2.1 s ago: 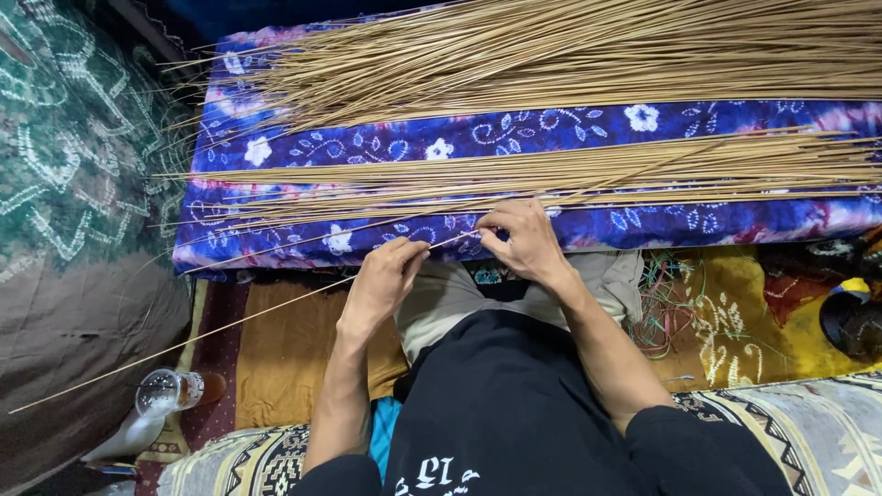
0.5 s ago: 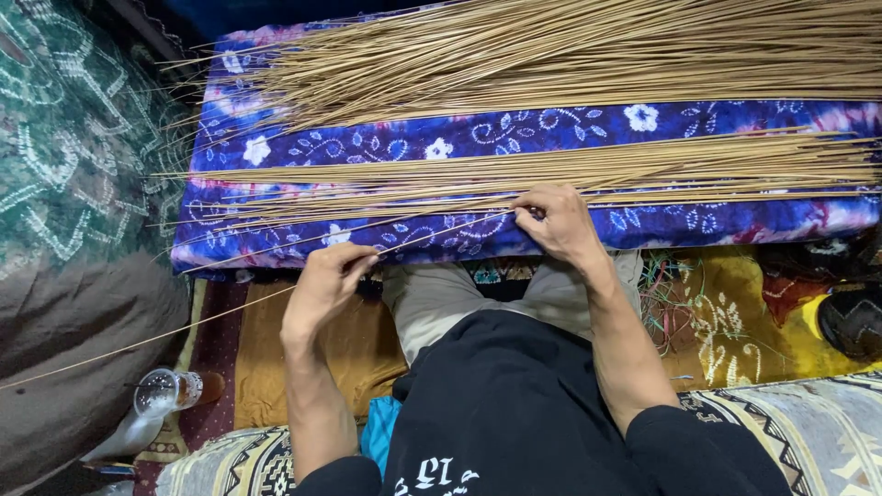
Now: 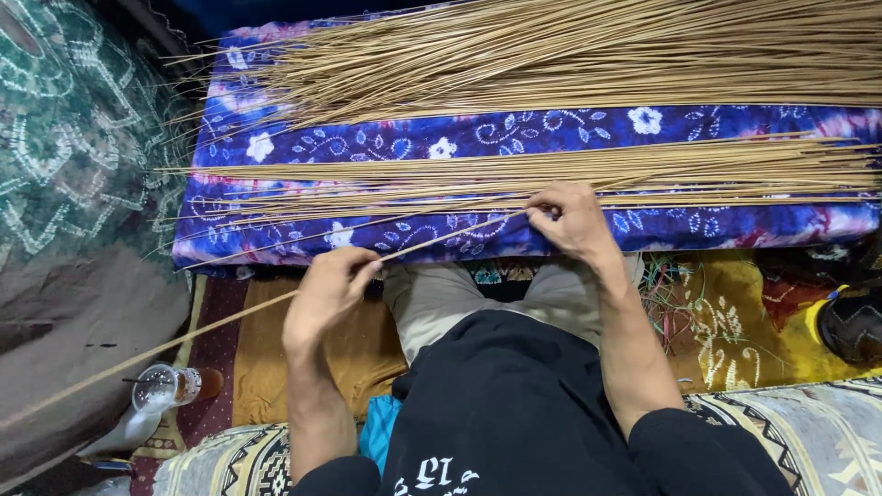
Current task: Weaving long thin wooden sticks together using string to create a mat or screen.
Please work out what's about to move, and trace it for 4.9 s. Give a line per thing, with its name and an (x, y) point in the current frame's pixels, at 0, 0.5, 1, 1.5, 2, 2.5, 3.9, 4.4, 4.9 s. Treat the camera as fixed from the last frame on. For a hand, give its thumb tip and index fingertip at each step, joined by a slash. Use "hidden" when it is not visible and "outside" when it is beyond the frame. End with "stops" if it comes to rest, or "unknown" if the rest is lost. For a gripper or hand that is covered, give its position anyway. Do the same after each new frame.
long thin wooden stick: (324, 281) (297, 327) (274, 328) (268, 333) (267, 328) (239, 355) (232, 358) (281, 383) (260, 368)
left hand: (373, 267)/(382, 262) (434, 264)/(443, 262) (404, 273)/(413, 271) (413, 271)/(423, 268) (357, 290)/(367, 291) (425, 279)/(433, 276) (397, 280)/(407, 289) (411, 293)/(415, 301) (395, 280)/(401, 293)
right hand: (529, 211)/(527, 208) (462, 244)/(467, 247) (494, 228)/(494, 227) (477, 235)/(478, 239) (511, 221)/(506, 219) (455, 267)/(455, 265) (463, 248)/(461, 246) stops

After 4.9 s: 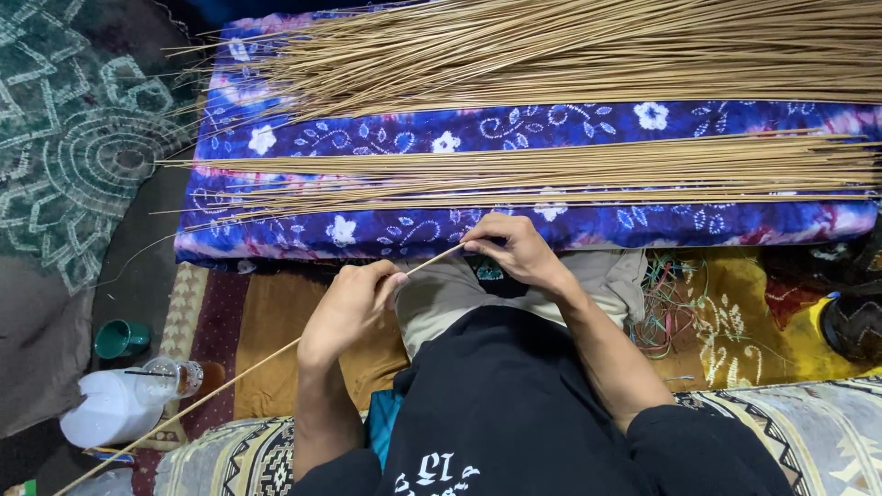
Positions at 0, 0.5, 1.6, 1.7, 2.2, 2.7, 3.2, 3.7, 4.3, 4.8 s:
long thin wooden stick: (262, 364) (270, 354) (427, 235) (427, 231) (412, 259) (405, 238) (403, 214) (422, 241) (414, 212) (428, 243)
left hand: (397, 277)/(403, 290) (413, 269)/(420, 274) (384, 251)/(391, 249) (375, 251)/(381, 248) (368, 281)/(375, 277) (373, 252)/(380, 250) (362, 238)/(368, 236) (365, 256)/(371, 254) (353, 240)/(359, 236) (392, 252)/(400, 257)
right hand: (466, 243)/(461, 244) (486, 237)/(484, 235) (524, 208)/(523, 206) (535, 204)/(538, 199) (544, 216)/(544, 212) (548, 207)/(548, 204) (541, 195)/(540, 193) (552, 221)/(545, 220) (543, 198)/(537, 195) (517, 227)/(516, 225)

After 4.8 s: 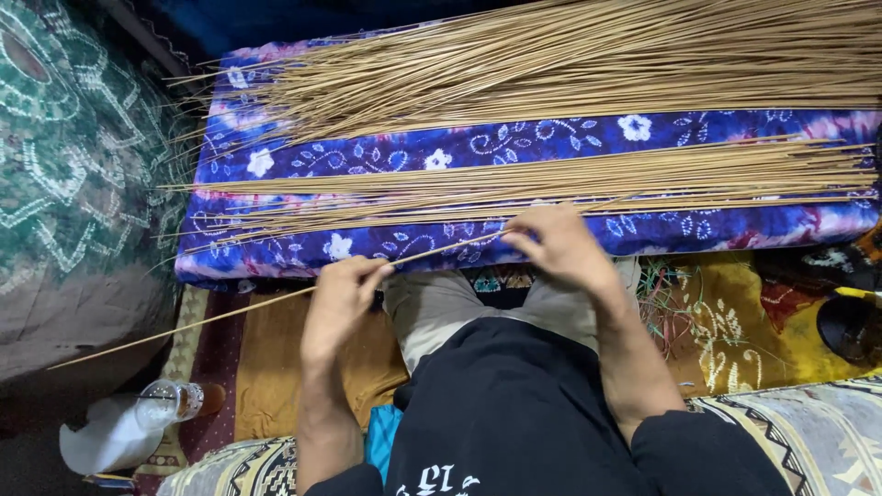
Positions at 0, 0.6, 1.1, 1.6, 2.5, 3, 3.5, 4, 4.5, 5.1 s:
long thin wooden stick: (420, 255) (445, 251) (455, 248) (471, 237) (486, 218) (497, 209) (498, 210) (513, 205) stops
left hand: (385, 265)/(394, 270) (426, 258)/(431, 259) (438, 256)/(443, 255) (419, 249)/(424, 250) (389, 249)/(397, 251) (328, 245)/(336, 248) (313, 264)/(318, 267) (328, 255)/(331, 259) (304, 271)/(303, 273) (306, 275)/(305, 276)
right hand: (507, 237)/(507, 235) (477, 241)/(474, 245) (471, 247)/(471, 249) (495, 234)/(495, 234) (517, 213)/(511, 216) (541, 201)/(537, 205) (545, 201)/(540, 204) (563, 192)/(554, 195) (557, 200)/(549, 203) (563, 199)/(556, 201)

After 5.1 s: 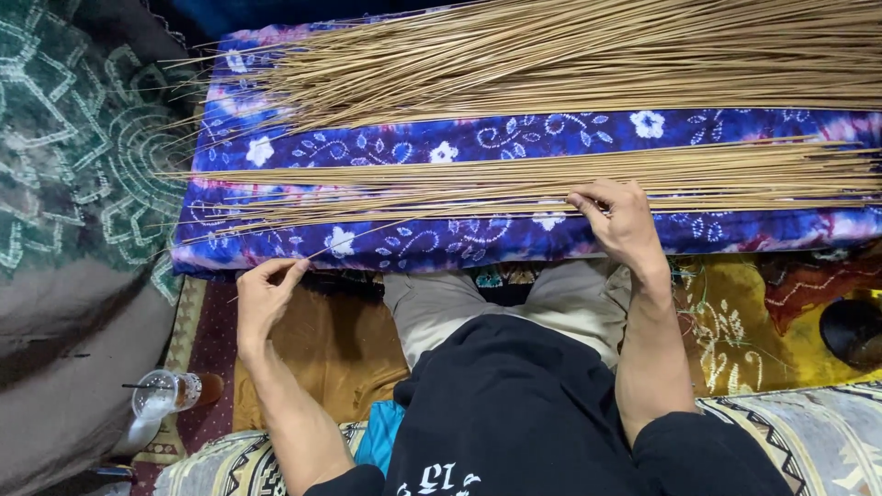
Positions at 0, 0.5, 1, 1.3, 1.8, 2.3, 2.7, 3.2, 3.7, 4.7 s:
long thin wooden stick: (524, 200) (529, 201) (523, 193) (515, 170) hidden hidden hidden hidden hidden hidden
long thin wooden stick: hidden hidden hidden hidden hidden hidden (579, 42) (611, 28) (608, 121) (595, 173)
left hand: (306, 266)/(306, 267) (292, 250)/(289, 253) (294, 225)/(272, 227) (394, 191)/(374, 175) (435, 165)/(438, 162) (471, 105)/(465, 93) (474, 82)/(474, 80) (441, 75)/(449, 68) (392, 195)/(391, 194) (364, 234)/(367, 238)
right hand: (571, 193)/(563, 195) (563, 198)/(554, 201) (550, 190)/(544, 193) (512, 174)/(510, 177) (514, 166)/(515, 159) (569, 83)/(574, 75) (572, 51)/(572, 46) (580, 37)/(579, 36) (566, 141)/(563, 137) (540, 184)/(535, 183)

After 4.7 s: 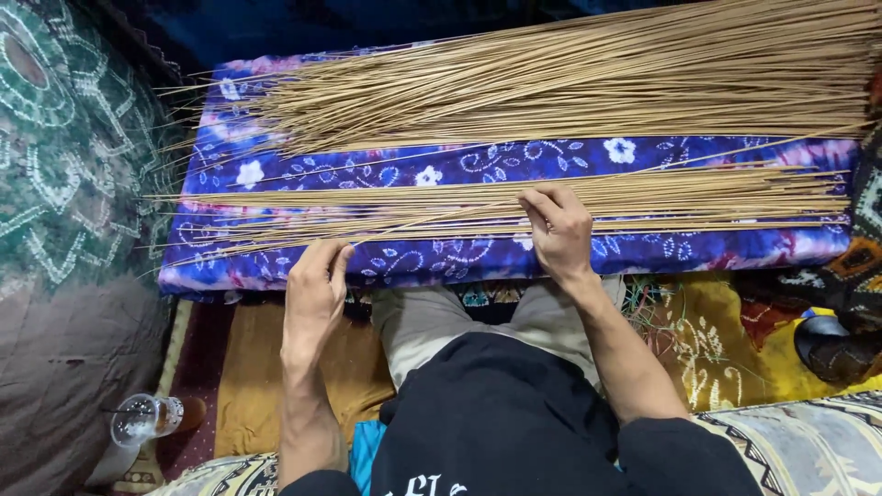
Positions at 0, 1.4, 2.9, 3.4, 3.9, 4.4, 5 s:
long thin wooden stick: (572, 187) (578, 194) (585, 196) stops
left hand: (352, 246)/(355, 250) (369, 269)/(372, 280) (378, 289)/(381, 292) (387, 288)/(392, 295) (389, 296)/(391, 300) (388, 293)/(392, 298) (392, 295)/(396, 291)
right hand: (522, 198)/(517, 198) (516, 209)/(514, 210) (407, 266)/(409, 267) (399, 280)/(395, 281) (398, 289)/(397, 292) (401, 287)/(395, 291) (404, 285)/(398, 288)

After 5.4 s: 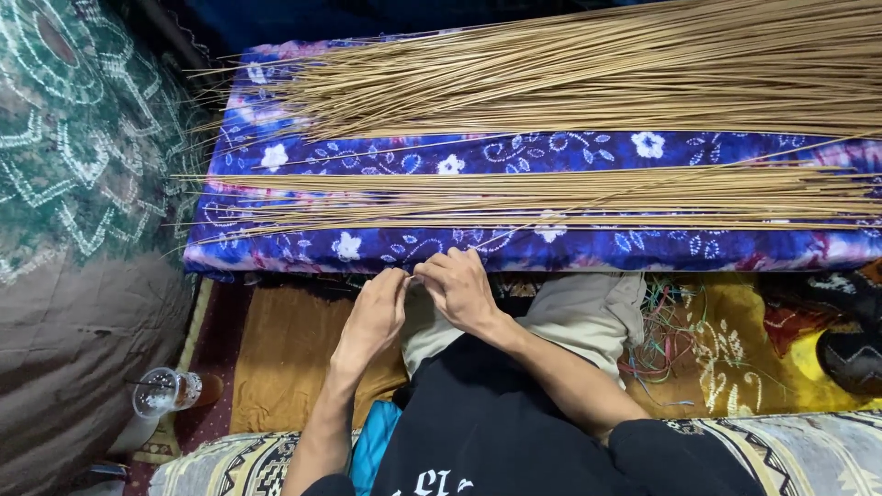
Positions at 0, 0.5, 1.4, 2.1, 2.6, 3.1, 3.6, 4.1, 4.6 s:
long thin wooden stick: (613, 193) (614, 198) (600, 200) (600, 203) (602, 203) (600, 205) (614, 206) (588, 214) (584, 219)
left hand: (409, 281)/(410, 286) (410, 270)/(413, 273) (376, 275)/(384, 277) (390, 274)/(383, 273) (385, 277)/(378, 272) (392, 274)/(384, 279) (408, 290)/(421, 277) (429, 283)/(426, 282) (423, 279)/(420, 277)
right hand: (418, 274)/(413, 274) (417, 267)/(413, 269) (427, 257)/(423, 259) (429, 260)/(425, 260) (425, 263)/(420, 263) (431, 263)/(427, 262) (432, 274)/(430, 278) (449, 267)/(444, 270) (443, 268)/(438, 269)

